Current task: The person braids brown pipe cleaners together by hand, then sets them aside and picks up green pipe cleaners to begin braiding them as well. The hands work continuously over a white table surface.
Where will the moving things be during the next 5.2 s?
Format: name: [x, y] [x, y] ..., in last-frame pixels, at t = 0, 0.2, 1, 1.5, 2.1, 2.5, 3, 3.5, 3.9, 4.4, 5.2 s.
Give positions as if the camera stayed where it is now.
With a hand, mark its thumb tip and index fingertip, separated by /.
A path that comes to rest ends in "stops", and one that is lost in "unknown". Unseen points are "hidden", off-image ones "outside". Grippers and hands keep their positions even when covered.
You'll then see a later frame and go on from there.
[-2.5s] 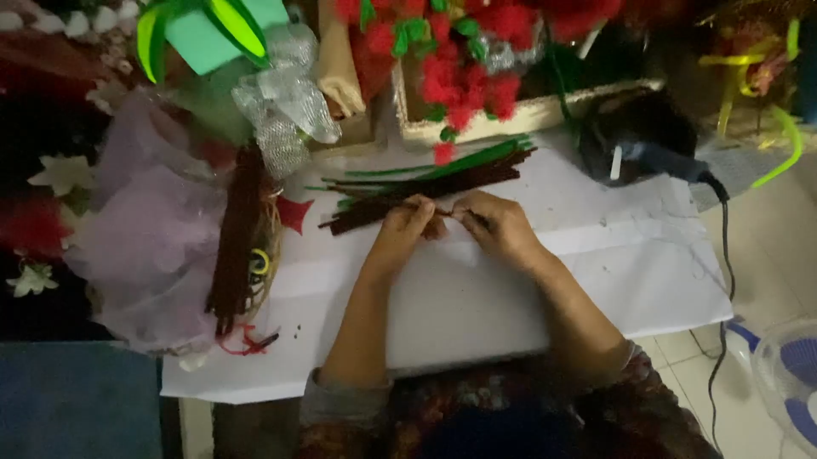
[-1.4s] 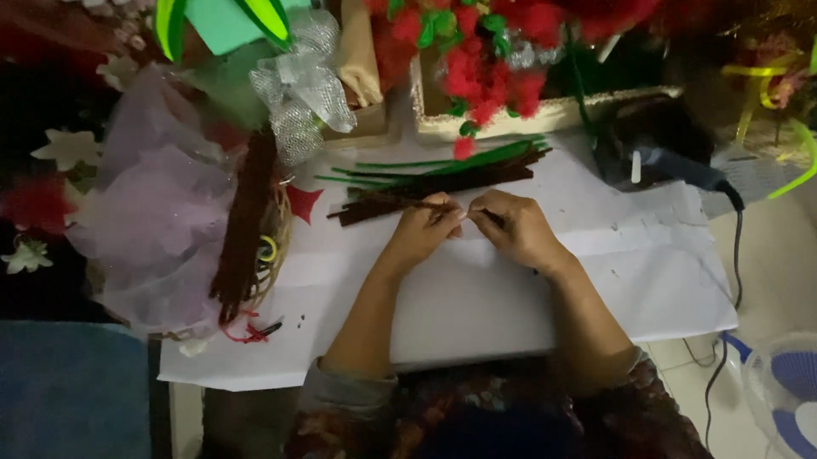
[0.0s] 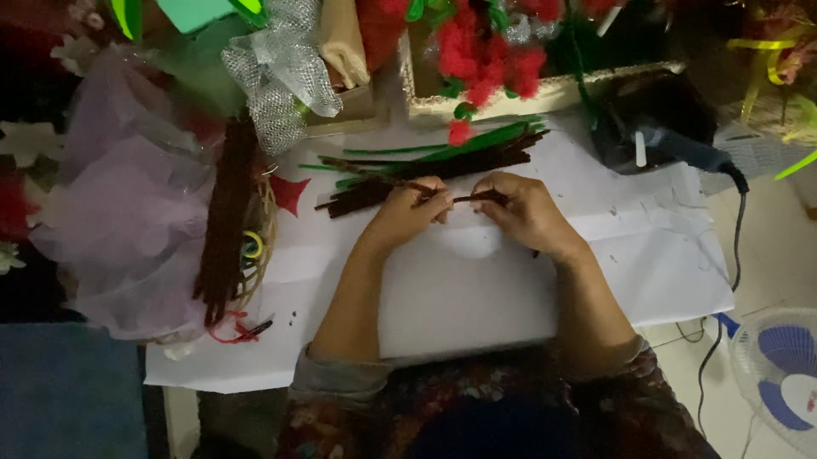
left hand: [450, 196]/[448, 214] [451, 205]/[449, 223] [454, 188]/[454, 206] [451, 186]/[451, 199] [455, 196]/[453, 215] [453, 187]/[453, 204] [460, 218]/[461, 230] [453, 186]/[453, 201] [455, 201]/[458, 203] [456, 197]/[460, 205] [459, 215]/[466, 220]
right hand: [478, 205]/[472, 196] [482, 209]/[478, 202] [468, 210]/[465, 211] [477, 216]/[474, 224] [471, 212]/[465, 214] [474, 224]/[467, 236] [486, 198]/[476, 193] [468, 226]/[464, 240] [487, 199]/[487, 206] [480, 207]/[475, 216] [492, 191]/[486, 197]

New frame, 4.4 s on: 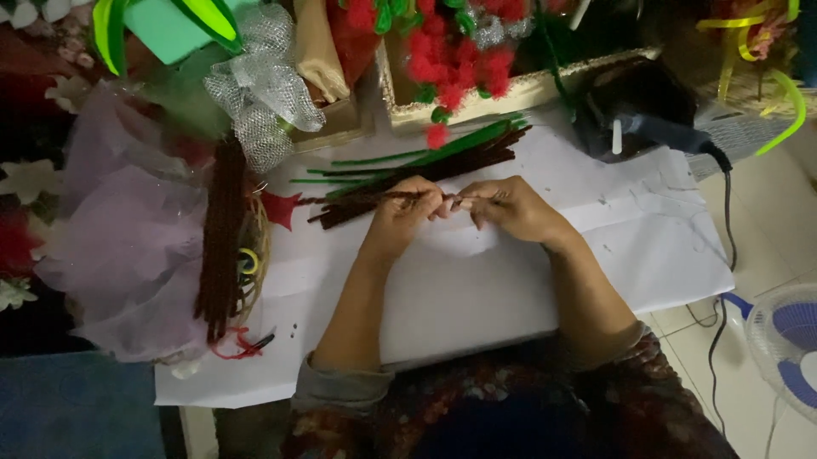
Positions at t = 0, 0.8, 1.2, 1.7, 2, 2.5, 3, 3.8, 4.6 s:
left hand: [440, 197]/[444, 204] [444, 214]/[452, 219] [430, 187]/[435, 194] [438, 204]/[443, 206] [442, 205]/[448, 212] [426, 191]/[428, 200] [443, 216]/[449, 221] [446, 215]/[449, 224] [440, 212]/[443, 219]
right hand: [464, 205]/[460, 214] [474, 188]/[469, 195] [456, 220]/[448, 226] [474, 191]/[473, 201] [475, 191]/[469, 198] [461, 212]/[461, 224] [468, 203]/[463, 209] [477, 191]/[477, 197] [484, 189]/[478, 199]

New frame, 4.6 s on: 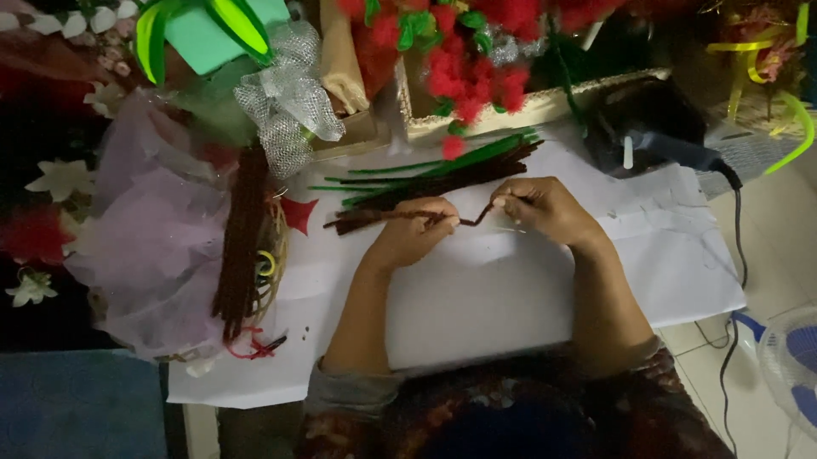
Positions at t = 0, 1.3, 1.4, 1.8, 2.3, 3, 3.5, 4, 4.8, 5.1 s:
twisted brown pipe cleaner stem: [434, 215] [432, 203] [431, 203] [430, 195] [429, 185] [441, 197] [438, 185] [434, 188] [433, 181] [433, 181]
left hand: [454, 221]/[457, 228] [454, 205]/[459, 213] [453, 207]/[456, 213] [442, 193]/[447, 201] [424, 176]/[430, 180] [453, 195]/[455, 205] [426, 174]/[431, 172] [417, 177]/[424, 177] [368, 165]/[392, 168] [369, 164]/[391, 165]
right hand: [498, 200]/[492, 210] [488, 195]/[471, 201] [488, 203]/[472, 212] [473, 225]/[483, 247] [472, 221]/[460, 228] [463, 211]/[468, 200] [476, 198]/[473, 189] [480, 189]/[478, 196] stops

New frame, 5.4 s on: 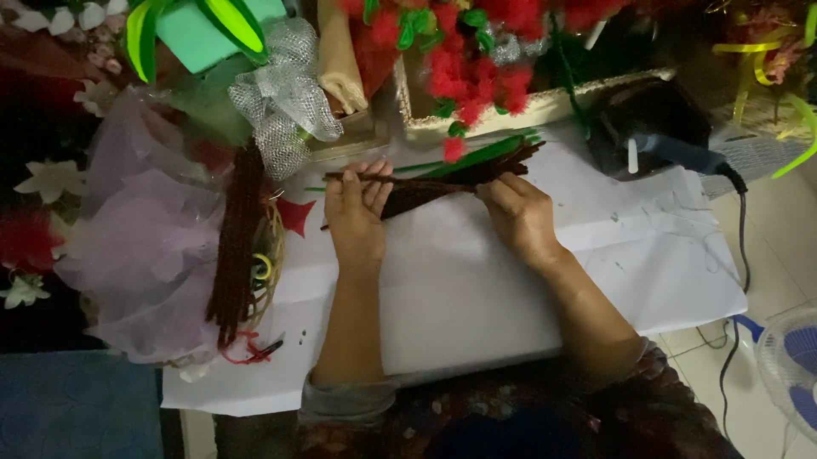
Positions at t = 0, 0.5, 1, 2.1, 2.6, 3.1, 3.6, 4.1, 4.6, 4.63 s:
twisted brown pipe cleaner stem: [434, 184] [433, 184] [442, 185] [447, 201] [447, 204] [442, 204] [429, 205] [412, 195] stops
left hand: [346, 168]/[365, 166] [375, 166]/[392, 160] [412, 175]/[412, 157] [447, 190]/[462, 194] [455, 198]/[464, 196] [454, 199]/[464, 196] [451, 204]/[456, 192] [436, 189]/[438, 179] [436, 196]/[439, 184] [437, 198]/[441, 186]
right hand: [487, 187]/[484, 197] [481, 194]/[478, 200] [483, 192]/[477, 196] [473, 205]/[468, 205] [472, 209]/[468, 202] [472, 212]/[473, 191] [469, 219]/[477, 180] [478, 198]/[507, 169] [469, 217]/[464, 213] [471, 215]/[466, 211]

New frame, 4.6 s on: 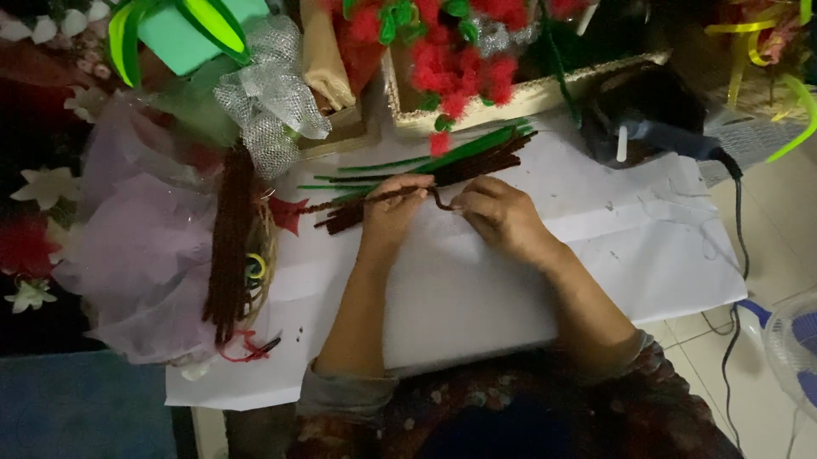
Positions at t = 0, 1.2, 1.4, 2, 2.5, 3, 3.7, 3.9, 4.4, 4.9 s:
twisted brown pipe cleaner stem: [406, 190] [408, 201] [408, 205] [403, 196] [408, 206] [398, 199] [403, 206] [401, 201] stops
left hand: [425, 192]/[430, 180] [427, 202]/[439, 194] [438, 210]/[447, 205] [433, 195]/[431, 193] [434, 208]/[444, 204] [435, 200]/[433, 195] [438, 212]/[445, 209] [442, 205]/[440, 204] [420, 199]/[431, 197] [435, 201]/[432, 202]
right hand: [460, 208]/[455, 205] [459, 217]/[455, 230] [474, 198]/[469, 206] [453, 216]/[445, 219] [470, 207]/[466, 209] [457, 209]/[459, 219] [476, 191]/[473, 196] [467, 200]/[462, 202] [456, 212]/[452, 217] [467, 191]/[465, 195]

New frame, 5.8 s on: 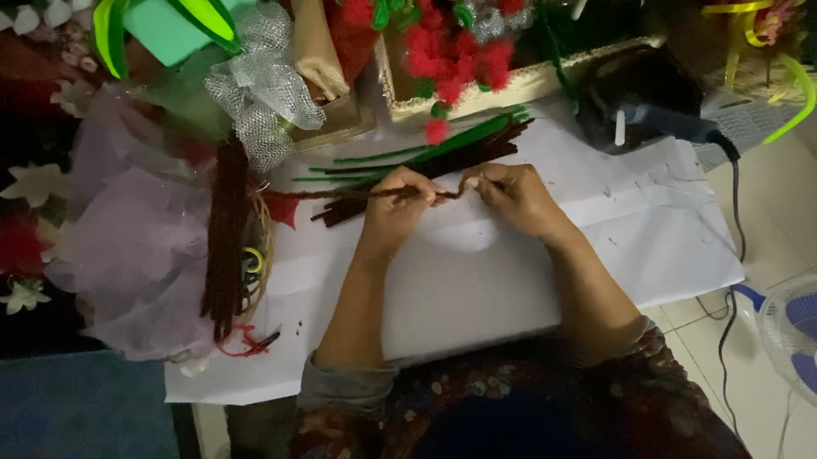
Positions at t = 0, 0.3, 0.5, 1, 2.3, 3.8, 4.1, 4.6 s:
twisted brown pipe cleaner stem: [398, 191] [398, 182] [403, 187] [394, 188] [390, 181] [395, 183] [400, 177] [403, 172]
left hand: [435, 194]/[435, 193] [416, 183]/[417, 181] [417, 184]/[426, 180] [432, 192]/[429, 187] [411, 178]/[412, 176] [426, 184]/[426, 177] [424, 173]/[429, 166] [407, 164]/[430, 164]
right hand: [467, 176]/[468, 191] [450, 200]/[447, 205] [448, 210]/[459, 222] [464, 177]/[458, 178] [448, 208]/[445, 207] [449, 206]/[452, 180] [458, 180]/[460, 175] [467, 182]/[463, 175]

